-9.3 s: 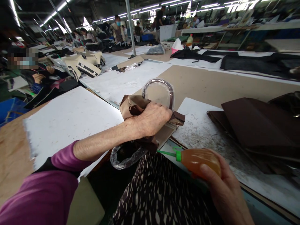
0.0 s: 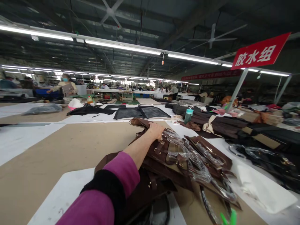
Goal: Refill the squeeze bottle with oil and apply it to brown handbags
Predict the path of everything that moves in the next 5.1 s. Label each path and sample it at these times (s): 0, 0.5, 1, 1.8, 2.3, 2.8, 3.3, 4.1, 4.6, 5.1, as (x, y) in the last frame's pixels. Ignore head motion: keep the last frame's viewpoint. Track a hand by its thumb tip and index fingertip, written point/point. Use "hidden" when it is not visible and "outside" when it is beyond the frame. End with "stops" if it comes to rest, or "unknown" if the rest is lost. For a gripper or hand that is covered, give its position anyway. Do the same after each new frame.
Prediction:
orange squeeze bottle with green nozzle: hidden hidden outside (44, 176) (12, 187) outside (3, 184) outside (1, 215) outside
brown handbag with plastic-wrapped handles: (146, 127) (132, 119) outside hidden hidden hidden hidden hidden outside hidden
left hand: (161, 137)/(164, 129) (132, 111)/(130, 110) outside outside outside unknown

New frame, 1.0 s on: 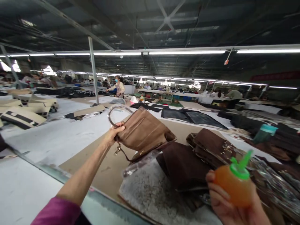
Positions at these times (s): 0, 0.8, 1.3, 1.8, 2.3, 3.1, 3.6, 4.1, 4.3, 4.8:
orange squeeze bottle with green nozzle: (233, 184) (168, 135) (162, 134) (151, 131) (153, 132) (154, 137) (163, 143) (166, 151) (165, 148) (157, 142)
brown handbag with plastic-wrapped handles: (144, 133) (131, 154) (124, 160) (108, 163) (114, 162) (124, 159) (127, 149) (109, 158) (100, 163) (100, 165)
left hand: (127, 128)/(125, 125) (111, 152)/(107, 157) (135, 157)/(138, 156) (67, 160)/(69, 161) (120, 152)/(123, 152) (123, 140)/(125, 138) (123, 122)/(123, 123) unknown
right hand: (228, 173)/(212, 164) (174, 130)/(162, 131) (168, 127)/(157, 130) (156, 126)/(148, 128) (158, 126)/(149, 129) (158, 131)/(149, 134) (166, 138)/(154, 139) (166, 150)/(166, 144) (163, 150)/(168, 140) (153, 147)/(165, 132)

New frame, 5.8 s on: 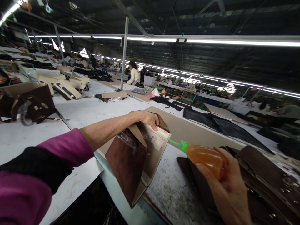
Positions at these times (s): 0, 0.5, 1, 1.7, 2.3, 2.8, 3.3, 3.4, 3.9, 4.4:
orange squeeze bottle with green nozzle: (205, 160) (204, 159) (200, 166) (190, 185) (181, 197) (180, 191) (175, 173) (173, 173) (171, 163) (168, 165)
brown handbag with plastic-wrapped handles: (137, 155) (138, 155) (138, 156) (140, 153) (140, 154) (134, 150) (127, 152) (125, 153) (124, 160) (121, 168)
left hand: (155, 132)/(157, 129) (156, 133)/(156, 130) (157, 134)/(157, 132) (156, 135)/(159, 130) (155, 137)/(156, 135) (148, 128)/(151, 132) unknown
right hand: (200, 164)/(214, 148) (200, 164)/(214, 149) (198, 171)/(208, 156) (189, 192)/(196, 174) (179, 203)/(185, 184) (183, 192)/(181, 183) (178, 172)/(177, 167) (175, 172)/(176, 166) (169, 164)/(175, 157) (167, 165)/(172, 158)

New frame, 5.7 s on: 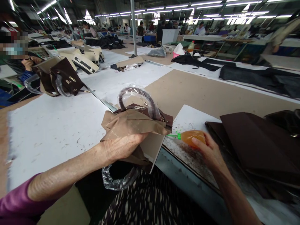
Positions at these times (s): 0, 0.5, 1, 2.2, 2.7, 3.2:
orange squeeze bottle with green nozzle: (193, 139) (193, 142) (190, 153) (193, 174) (192, 178) (192, 184)
right hand: (194, 138)/(194, 133) (193, 141)/(193, 136) (191, 153)/(190, 145) (193, 171)/(189, 165) (193, 174)/(189, 168) (193, 184)/(194, 170)

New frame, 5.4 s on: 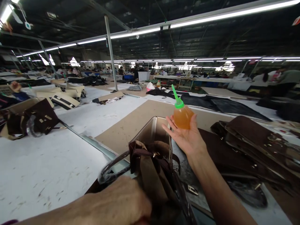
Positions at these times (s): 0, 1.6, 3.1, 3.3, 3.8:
orange squeeze bottle with green nozzle: (183, 116) (200, 124) (223, 149) (213, 151) (195, 147)
brown handbag with plastic-wrapped handles: (152, 166) (164, 162) (139, 152) (132, 166) (126, 169)
left hand: (169, 209)/(160, 192) (173, 140)/(169, 135) (155, 127)/(155, 123) (151, 139)/(149, 133) (144, 146)/(141, 140)
right hand: (194, 113)/(179, 113) (209, 116)/(193, 117) (227, 148)/(221, 137) (212, 156)/(218, 138) (193, 153)/(202, 134)

